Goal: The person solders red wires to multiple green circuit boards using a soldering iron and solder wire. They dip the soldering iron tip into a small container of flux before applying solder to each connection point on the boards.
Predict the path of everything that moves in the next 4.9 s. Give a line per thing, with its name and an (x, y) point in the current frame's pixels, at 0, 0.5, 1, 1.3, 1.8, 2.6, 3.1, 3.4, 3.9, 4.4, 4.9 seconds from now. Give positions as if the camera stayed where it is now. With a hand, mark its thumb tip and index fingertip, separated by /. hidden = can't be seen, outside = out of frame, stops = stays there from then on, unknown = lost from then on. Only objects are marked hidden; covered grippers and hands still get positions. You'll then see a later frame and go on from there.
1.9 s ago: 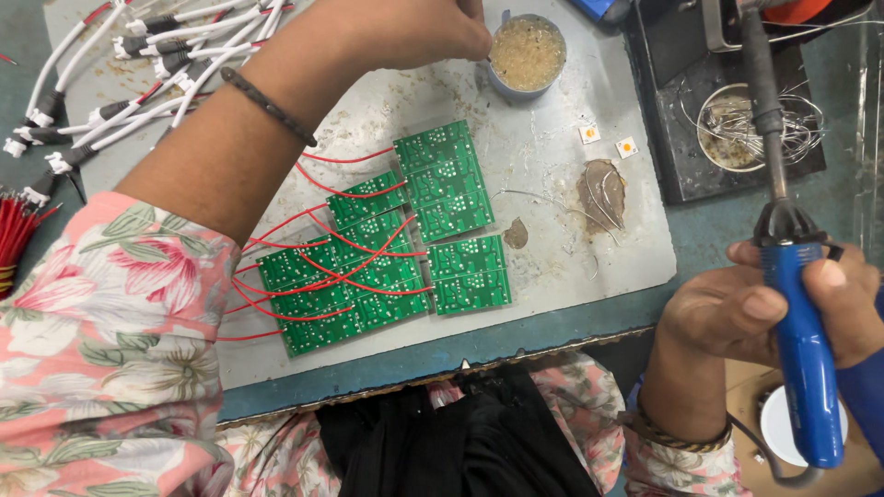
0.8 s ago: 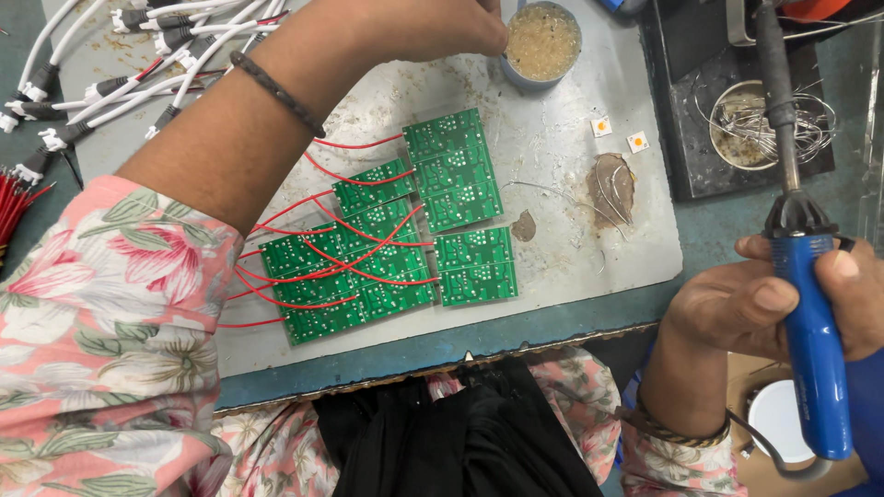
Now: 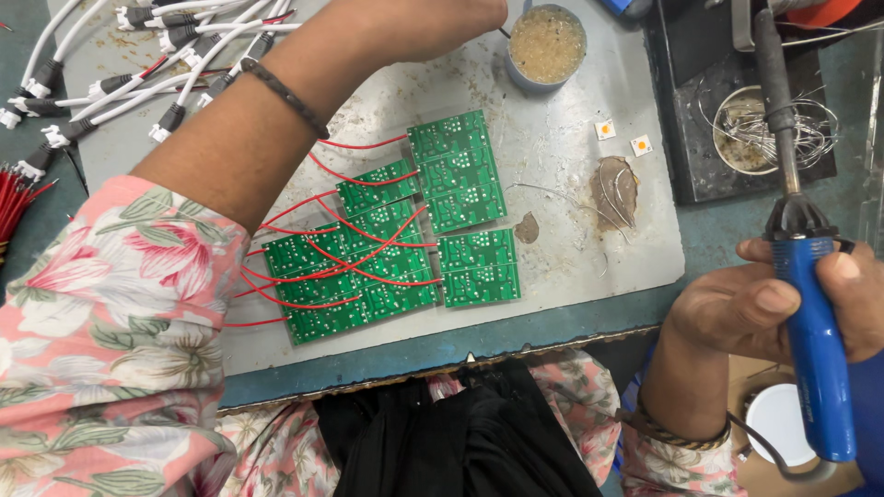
blue soldering iron: (800, 232) (791, 230) (796, 236) (820, 264) outside (776, 185) outside outside outside outside outside
short black wire lead: (503, 32) (502, 31) (500, 30) hidden hidden (339, 242) (358, 222) (371, 225) (368, 228) (357, 234) (362, 237)
right hand: (779, 288)/(842, 264) (772, 284)/(838, 265) (778, 295)/(850, 269) (829, 322)/outside outside/(835, 285) (868, 167)/(800, 186) outside outside outside outside outside

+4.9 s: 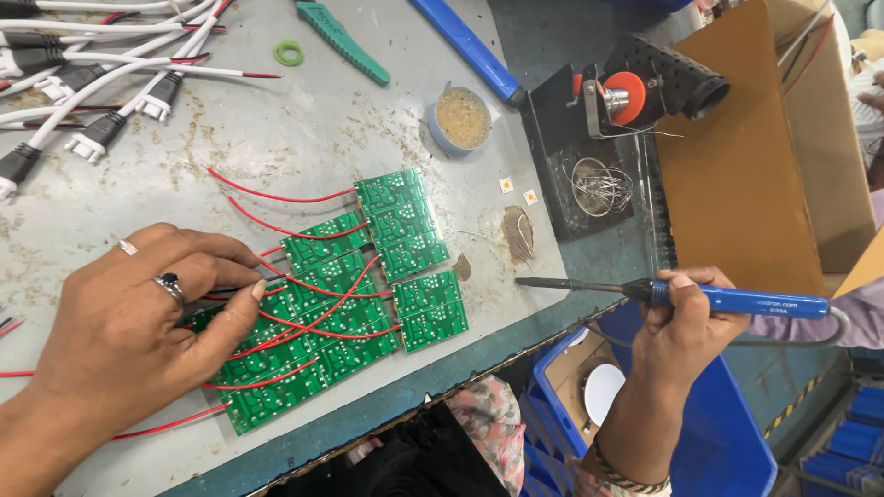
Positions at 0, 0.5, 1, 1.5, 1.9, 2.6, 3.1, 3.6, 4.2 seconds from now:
blue soldering iron: (651, 293) (607, 249) (482, 229) (443, 231) (441, 232) (441, 231) (445, 230) (465, 221) (474, 223)
short black wire lead: (225, 290) (251, 286) (253, 284) (251, 284) (251, 285) (256, 282) (254, 284) (255, 282) (246, 284)
right hand: (681, 278)/(669, 284) (654, 245)/(626, 257) (527, 206)/(515, 213) (475, 199)/(477, 204) (473, 202)/(474, 208) (473, 205)/(473, 211) (477, 202)/(478, 212) (502, 188)/(516, 199) (516, 196)/(508, 202)

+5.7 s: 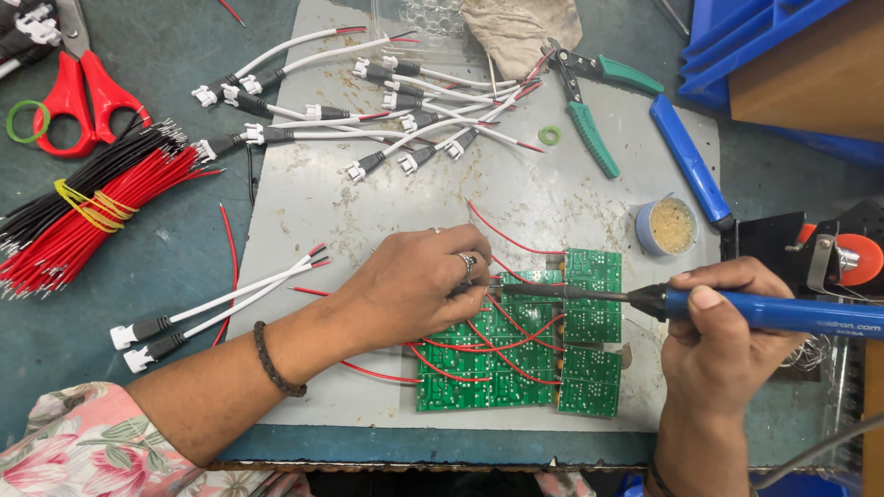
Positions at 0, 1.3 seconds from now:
blue soldering iron: (659, 301) (679, 302)
right hand: (704, 292)/(695, 294) (737, 301)/(718, 310)

